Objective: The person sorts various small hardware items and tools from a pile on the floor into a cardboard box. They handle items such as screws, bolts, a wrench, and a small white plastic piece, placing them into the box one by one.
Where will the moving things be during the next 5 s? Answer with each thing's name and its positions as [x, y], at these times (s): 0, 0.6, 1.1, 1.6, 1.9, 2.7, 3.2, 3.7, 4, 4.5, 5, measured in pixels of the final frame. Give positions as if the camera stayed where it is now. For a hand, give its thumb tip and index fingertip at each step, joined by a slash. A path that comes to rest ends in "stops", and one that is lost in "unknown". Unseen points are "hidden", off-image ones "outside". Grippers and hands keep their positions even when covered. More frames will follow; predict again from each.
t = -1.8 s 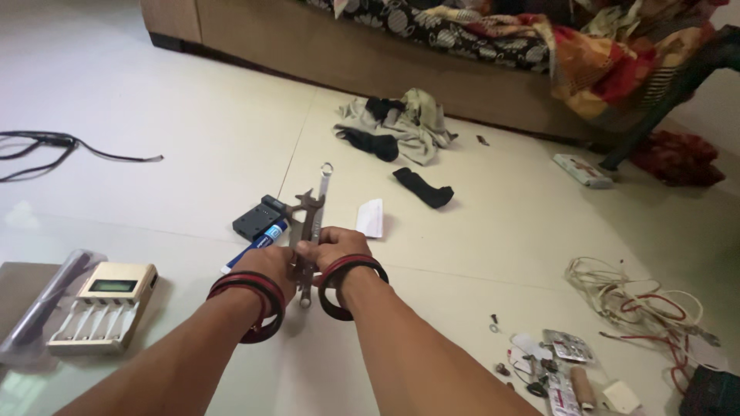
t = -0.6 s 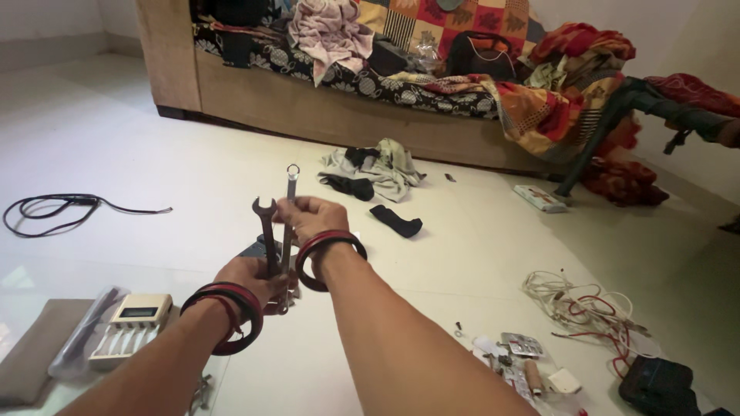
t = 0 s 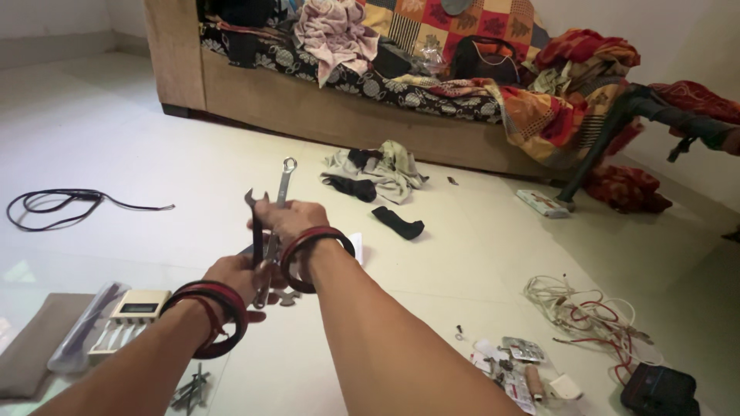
long silver ring spanner: [275, 231] [303, 205] [275, 226] [233, 250] [212, 255] [169, 242] [152, 223] [182, 253] [201, 262] [195, 269] [181, 260]
short open-ended spanner: [257, 240] [287, 216] [268, 223] [212, 225] [193, 231] [173, 231] [162, 216] [170, 243] [187, 251] [195, 264] [197, 272]
left hand: [271, 261]/[281, 273] [287, 269]/[278, 259] [272, 226]/[285, 238] [222, 234]/[241, 236] [214, 231]/[225, 237] [188, 247]/[189, 266] [175, 228]/[180, 227] [196, 306]/[195, 298] [214, 300]/[207, 299] [205, 285]/[196, 286] [200, 287]/[203, 281]
right hand: [263, 202]/[260, 215] [286, 208]/[281, 216] [289, 226]/[269, 245] [236, 255]/[230, 265] [212, 269]/[210, 272] [184, 257]/[181, 266] [187, 259]/[184, 275] [208, 271]/[205, 281] [215, 276]/[213, 284] [213, 289]/[207, 301] [221, 295]/[216, 303]

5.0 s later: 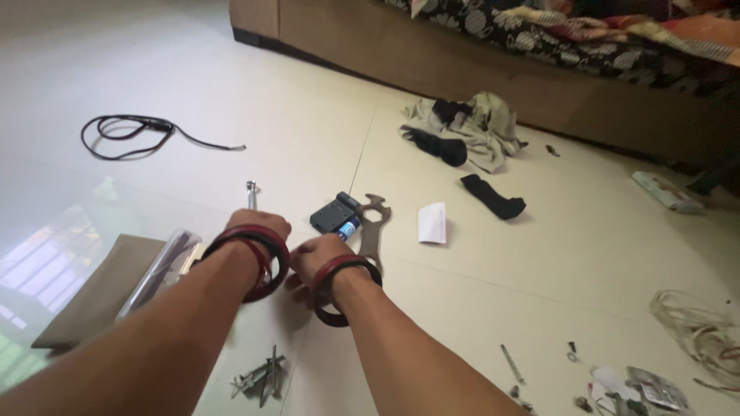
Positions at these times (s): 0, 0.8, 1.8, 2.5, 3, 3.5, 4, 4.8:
long silver ring spanner: [252, 208] [269, 221] stops
short open-ended spanner: [273, 227] [280, 245] stops
flat multi-hole wrench: [371, 237] [371, 230] [369, 243] [361, 244] [365, 259] [337, 210] [335, 220] [332, 255]
left hand: [269, 238]/[271, 232] [326, 272]/[331, 265] [328, 306]/[341, 266] [325, 298]/[345, 264] [333, 264]/[310, 247] [335, 229]/[344, 228] [276, 173]/[346, 232] [326, 217]/[338, 268]
right hand: [296, 258]/[288, 265] [347, 270]/[368, 258] [350, 283]/[374, 273] [350, 282]/[361, 281] [347, 291]/[343, 297] [328, 261]/[331, 262] [319, 225]/[348, 255] [348, 209]/[345, 222]

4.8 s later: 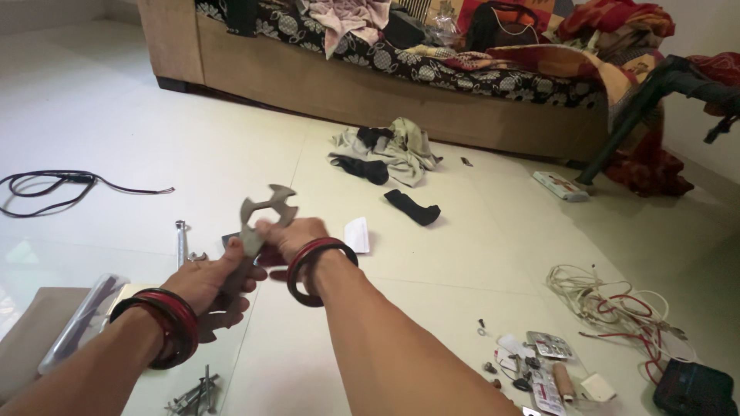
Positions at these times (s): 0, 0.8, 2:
flat multi-hole wrench: [243, 261] [247, 284] [251, 236]
left hand: [239, 233]/[259, 278] [253, 253]/[246, 252] [214, 181]/[231, 193]
right hand: [259, 224]/[261, 236] [263, 233]/[268, 232] [254, 243]/[259, 265]

